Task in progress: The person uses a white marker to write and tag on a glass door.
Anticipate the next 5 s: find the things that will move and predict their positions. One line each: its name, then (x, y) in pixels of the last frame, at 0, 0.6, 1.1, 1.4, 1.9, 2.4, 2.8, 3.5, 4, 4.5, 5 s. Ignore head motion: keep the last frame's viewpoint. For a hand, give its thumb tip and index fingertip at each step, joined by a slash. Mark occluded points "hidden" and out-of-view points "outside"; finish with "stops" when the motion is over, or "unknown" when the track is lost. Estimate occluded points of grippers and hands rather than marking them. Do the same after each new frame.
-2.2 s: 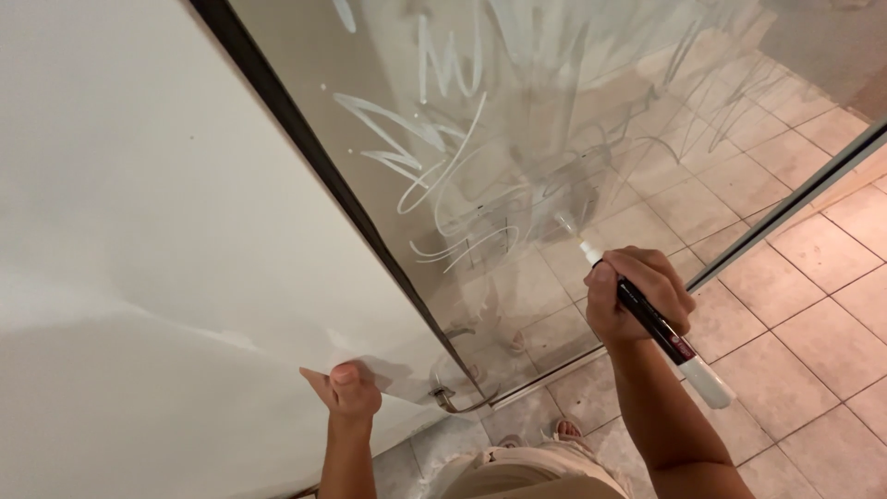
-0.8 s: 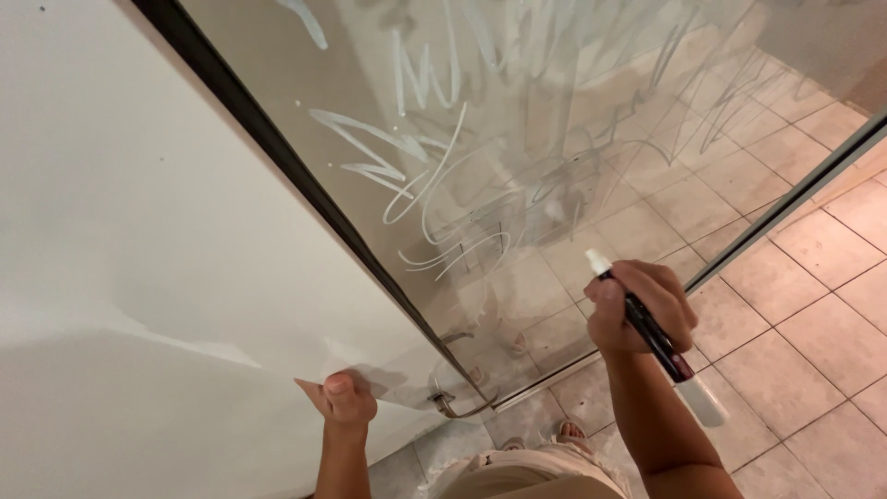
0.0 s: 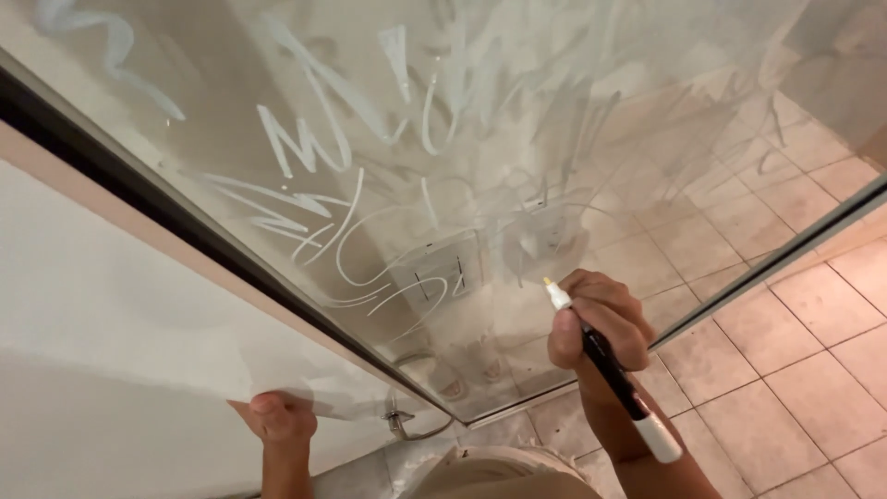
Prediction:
black-barreled white paint marker: (610, 369) (600, 361) (604, 365) (623, 359) (644, 351) (637, 344) (658, 341) (683, 337) (674, 347) (658, 358) (651, 360)
left hand: (263, 395)/(218, 334) (261, 401)/(228, 341) (265, 398)/(226, 334) (259, 402)/(218, 342) (254, 402)/(217, 351) (253, 406)/(210, 352) (250, 406)/(213, 355) (252, 403)/(209, 349) (253, 404)/(204, 348) (259, 402)/(232, 345) (280, 386)/(284, 403)
right hand: (570, 307)/(581, 313) (558, 298)/(567, 303) (559, 301)/(567, 307) (585, 292)/(599, 301) (614, 289)/(620, 291) (605, 277)/(609, 282) (632, 275)/(635, 279) (663, 265)/(661, 279) (644, 278)/(653, 283) (627, 309)/(638, 298) (639, 322)/(647, 306)

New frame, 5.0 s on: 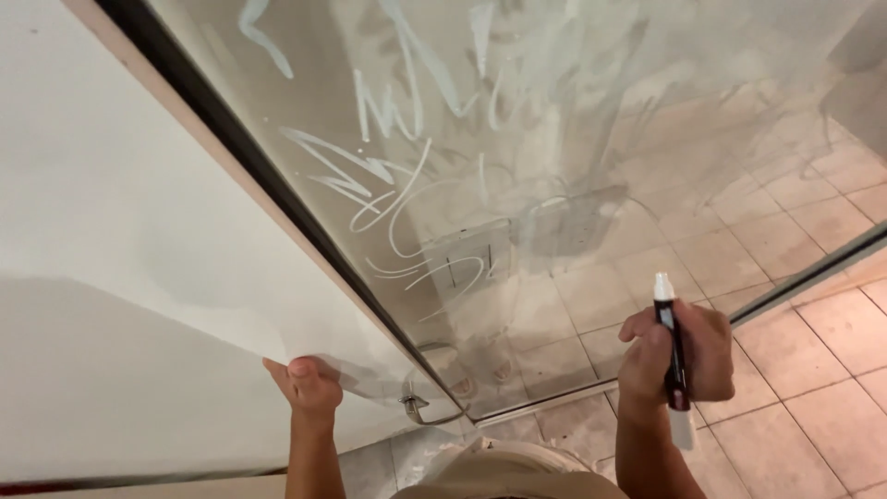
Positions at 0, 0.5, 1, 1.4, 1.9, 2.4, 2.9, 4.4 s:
black-barreled white paint marker: (674, 359) (702, 357) (687, 342) (701, 336) (700, 363) (665, 367) (611, 376) (608, 357)
left hand: (304, 360)/(306, 377) (288, 361)/(257, 304) (289, 363)/(260, 301) (288, 369)/(249, 304) (289, 368)/(255, 306) (288, 367)/(252, 308) (293, 367)/(257, 307) (289, 373)/(251, 312)
right hand: (664, 322)/(674, 306) (674, 314)/(677, 302) (660, 298)/(663, 289) (675, 289)/(676, 281) (671, 310)/(672, 308) (638, 323)/(642, 316) (580, 339)/(593, 342) (586, 321)/(593, 318)

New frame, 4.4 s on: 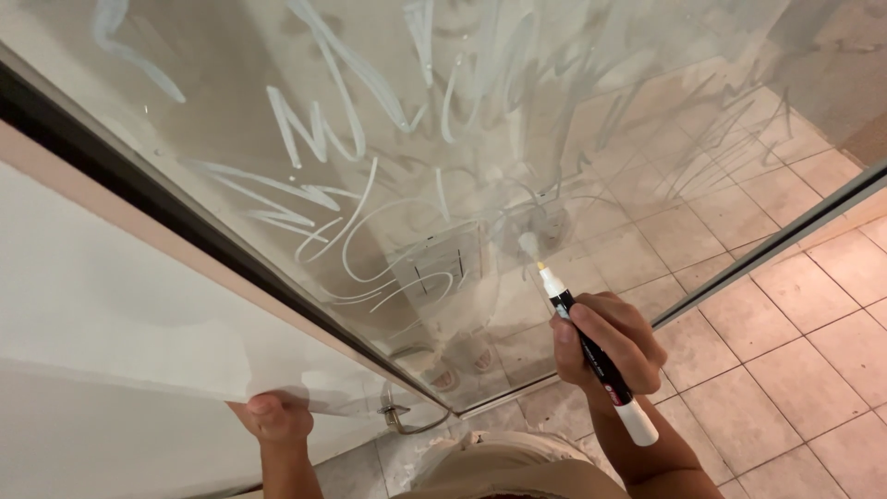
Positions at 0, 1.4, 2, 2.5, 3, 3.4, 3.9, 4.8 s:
black-barreled white paint marker: (595, 353) (602, 361) (622, 351) (639, 367) (655, 340) (663, 332) (652, 340) (650, 343)
right hand: (570, 318)/(578, 315) (573, 319)/(579, 319) (598, 314)/(610, 309) (618, 323)/(629, 324) (639, 300)/(645, 298) (647, 291)/(656, 291) (632, 299)/(640, 295) (637, 299)/(643, 302)

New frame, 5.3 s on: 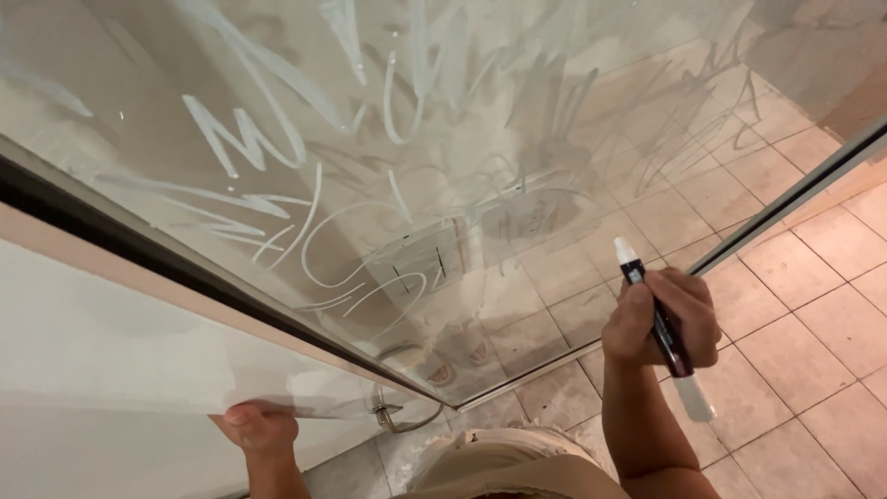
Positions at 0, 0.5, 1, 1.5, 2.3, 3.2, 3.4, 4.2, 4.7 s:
black-barreled white paint marker: (663, 327) (672, 343) (637, 436) (595, 476) (505, 389) (562, 368) (564, 368) (567, 390) (431, 431)
left hand: (231, 412)/(184, 354) (231, 414)/(184, 350) (286, 385)/(250, 421) (305, 412)/(275, 412) (317, 404)/(292, 385) (320, 409)/(303, 390) (320, 409)/(303, 387) (321, 410)/(303, 389) (329, 407)/(278, 413)
right hand: (649, 286)/(657, 286) (660, 300)/(668, 299) (619, 378)/(637, 392) (553, 411)/(564, 406) (450, 323)/(465, 311) (528, 293)/(529, 290) (522, 295)/(530, 287) (532, 323)/(534, 325) (387, 369)/(391, 358)

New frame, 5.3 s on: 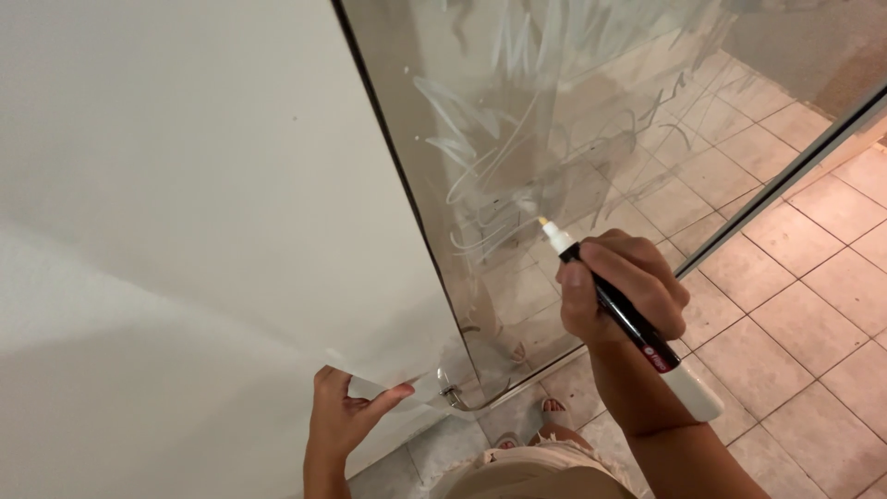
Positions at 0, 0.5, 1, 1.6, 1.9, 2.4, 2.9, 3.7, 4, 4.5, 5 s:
black-barreled white paint marker: (628, 319) (567, 371) (588, 359) (620, 341) (638, 345) (641, 348) (634, 396) outside outside (874, 199) (853, 196)
left hand: (409, 388)/(384, 377) (410, 387)/(382, 385) (410, 387)/(382, 385) (409, 390)/(389, 373) (408, 388)/(381, 381) (409, 389)/(373, 396) (403, 388)/(366, 396) (354, 391)/(314, 403) (386, 389)/(347, 349) (359, 409)/(316, 365) (364, 413)/(312, 370)
right hand: (584, 262)/(594, 257) (521, 323)/(523, 328) (545, 306)/(546, 317) (577, 289)/(585, 287) (594, 292)/(602, 289) (596, 296)/(606, 291) (588, 354)/(588, 346) (878, 132)/outside (834, 177)/(812, 159) (812, 169)/(823, 156) (788, 172)/(799, 159)

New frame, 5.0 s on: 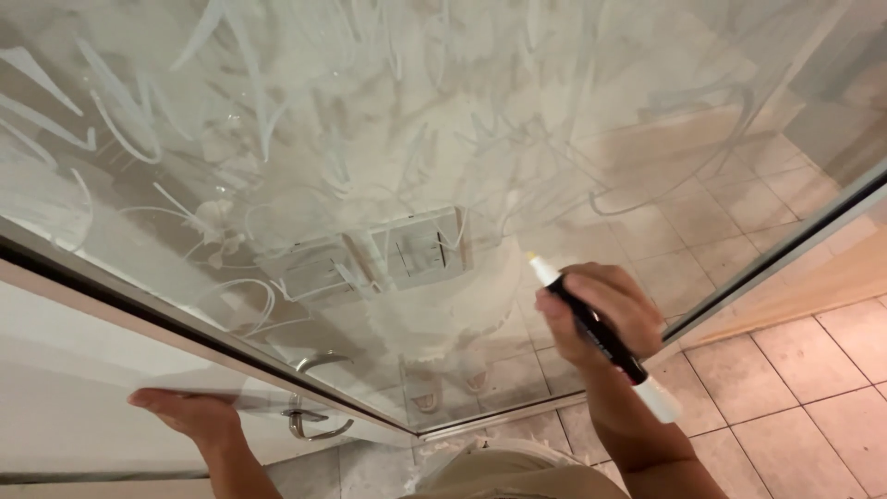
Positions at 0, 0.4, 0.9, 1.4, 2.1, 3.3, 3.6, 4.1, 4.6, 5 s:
black-barreled white paint marker: (601, 338) (608, 346) (613, 339) (666, 332) (619, 341) (584, 345) (568, 345) (592, 332) (595, 338) (578, 346)
left hand: (133, 408)/(139, 354) (137, 405)/(154, 353) (140, 400)/(192, 358) (144, 403)/(156, 346) (138, 405)/(148, 355) (137, 404)/(155, 350) (138, 405)/(166, 341) (135, 403)/(158, 347) (134, 405)/(156, 345) (136, 406)/(150, 345)
right hand: (549, 295)/(568, 283) (556, 288)/(565, 288) (576, 289)/(604, 296) (628, 280)/(650, 276) (571, 290)/(578, 284) (544, 299)/(550, 291) (526, 297)/(531, 292) (549, 278)/(557, 277) (553, 281)/(560, 282) (536, 294)/(544, 291)

